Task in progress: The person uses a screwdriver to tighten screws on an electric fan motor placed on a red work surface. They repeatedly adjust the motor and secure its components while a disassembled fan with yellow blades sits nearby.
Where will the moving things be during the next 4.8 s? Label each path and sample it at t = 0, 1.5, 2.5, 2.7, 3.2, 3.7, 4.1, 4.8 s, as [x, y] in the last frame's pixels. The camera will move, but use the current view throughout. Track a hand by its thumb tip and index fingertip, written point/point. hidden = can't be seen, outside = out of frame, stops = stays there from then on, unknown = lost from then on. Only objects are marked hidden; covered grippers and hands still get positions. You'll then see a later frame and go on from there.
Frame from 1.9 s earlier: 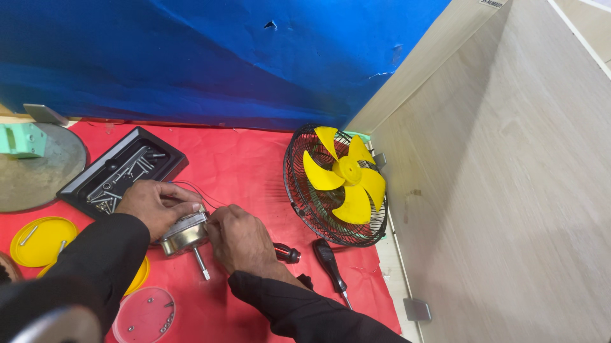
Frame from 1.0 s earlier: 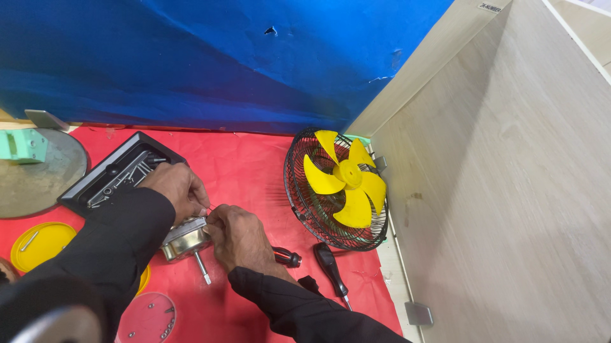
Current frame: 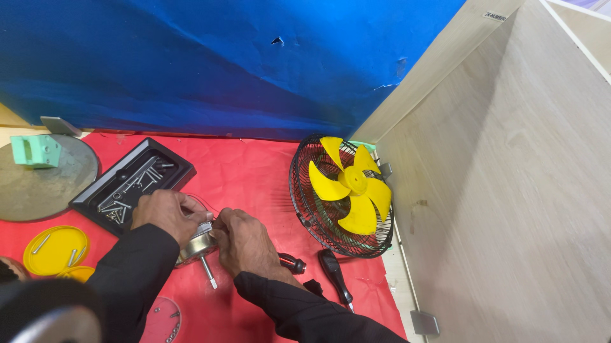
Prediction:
silver metal fan motor with shaft and wires: [196, 244] [193, 244] [196, 235] [196, 234] [200, 233] [191, 225] stops
screwdriver with black and red handle: [283, 260] [283, 260] [283, 260] [283, 260] [260, 253] [271, 249] [254, 254] [249, 250]
left hand: [207, 216]/[199, 215] [205, 217]/[202, 214] [210, 229]/[205, 215] [208, 224]/[203, 213] [211, 216]/[208, 208] [191, 200]/[191, 196] stops
right hand: [216, 234]/[220, 228] [215, 232]/[220, 228] [218, 233]/[218, 224] [216, 231]/[218, 222] [254, 269]/[270, 246] [272, 263]/[281, 250] [256, 267]/[263, 256] [255, 265]/[257, 244]

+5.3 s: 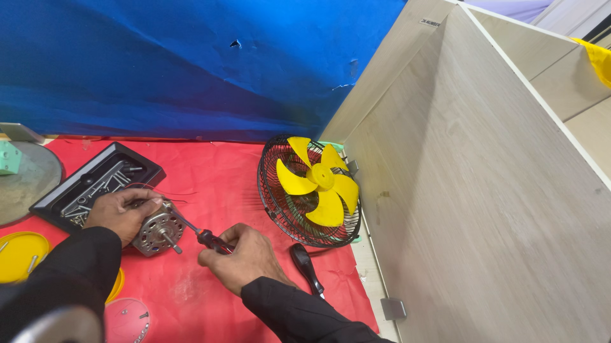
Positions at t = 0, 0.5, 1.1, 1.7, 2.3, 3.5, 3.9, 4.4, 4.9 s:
screwdriver with black and red handle: [206, 238] [206, 246] [212, 252] [218, 247] [214, 241] [205, 245] [205, 240] [207, 232] [211, 232]
left hand: [160, 202]/[161, 198] [163, 207]/[162, 203] [173, 206]/[170, 201] [173, 205]/[171, 202] [168, 202]/[168, 196] [161, 206]/[162, 200] [160, 205]/[160, 198] [161, 204]/[160, 198] [168, 206]/[168, 200]
right hand: [206, 258]/[226, 251] [217, 246]/[211, 264] [216, 254]/[215, 272] [232, 242]/[222, 267] [223, 239]/[217, 257] [220, 244]/[205, 267] [216, 241]/[215, 262] [211, 237]/[222, 257] [216, 242]/[232, 241]

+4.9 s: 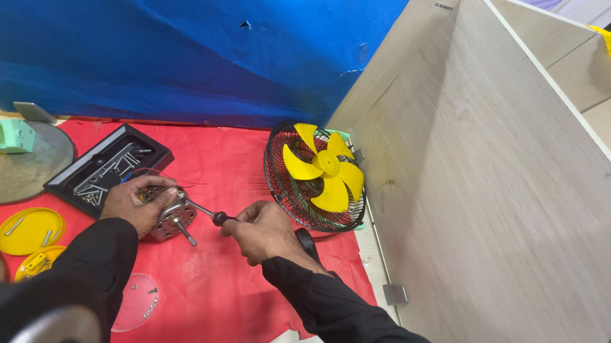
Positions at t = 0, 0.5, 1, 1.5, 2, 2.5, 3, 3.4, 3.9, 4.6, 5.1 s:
screwdriver with black and red handle: [220, 219] [223, 228] [221, 228] [214, 234] [212, 227] [208, 228] [209, 221] stops
left hand: [176, 192]/[176, 186] [182, 196]/[182, 189] [179, 195]/[179, 187] [175, 196]/[175, 192] [169, 190]/[171, 186] [166, 191]/[168, 185] [164, 188]/[165, 185] stops
right hand: [224, 229]/[240, 229] [222, 241]/[242, 244] [224, 235]/[234, 253] [224, 229]/[217, 253] [219, 230]/[219, 251] [221, 226]/[209, 245] [220, 217]/[214, 240] [208, 218]/[215, 243] [211, 218]/[213, 243] [206, 223]/[222, 240] [204, 223]/[221, 233]

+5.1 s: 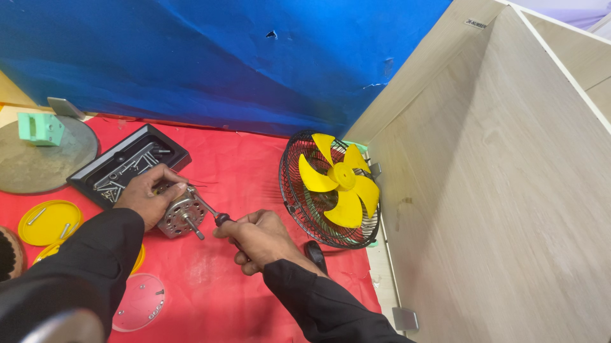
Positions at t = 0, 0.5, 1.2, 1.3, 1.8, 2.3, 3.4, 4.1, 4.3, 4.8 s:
right hand: [219, 228]/[235, 238] [223, 224]/[239, 242] [227, 228]/[237, 239] [229, 219]/[231, 241] [228, 220]/[239, 239] [225, 228]/[240, 232] [227, 227]/[241, 238] [230, 214]/[231, 237] [222, 230]/[238, 238] [224, 230]/[242, 238]

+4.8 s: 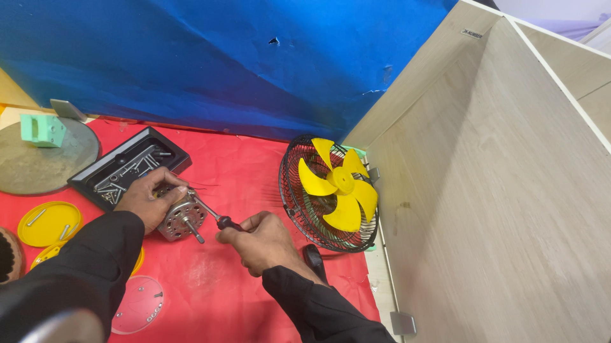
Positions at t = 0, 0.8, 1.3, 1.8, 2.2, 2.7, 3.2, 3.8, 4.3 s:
right hand: [224, 232]/[242, 240] [224, 223]/[233, 249] [226, 220]/[234, 244] [229, 219]/[236, 243] [229, 220]/[236, 243] [231, 217]/[234, 241] [228, 217]/[234, 242] [234, 222]/[235, 243] [229, 220]/[240, 244]

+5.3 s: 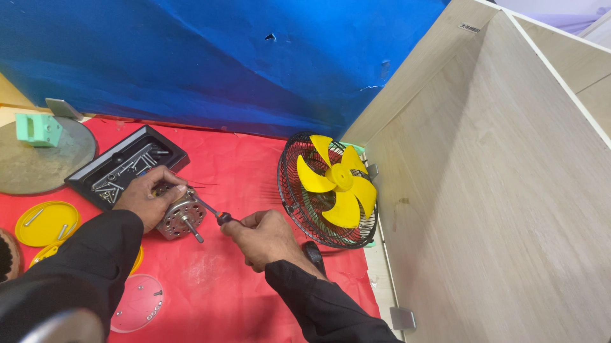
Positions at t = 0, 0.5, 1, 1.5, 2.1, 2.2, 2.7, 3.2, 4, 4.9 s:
right hand: [226, 227]/[239, 238] [220, 233]/[239, 243] [219, 240]/[236, 245] [226, 233]/[240, 244] [228, 225]/[239, 236] [234, 217]/[237, 239] [225, 219]/[237, 241] [226, 221]/[239, 242] [222, 228]/[239, 235] [222, 220]/[236, 244]

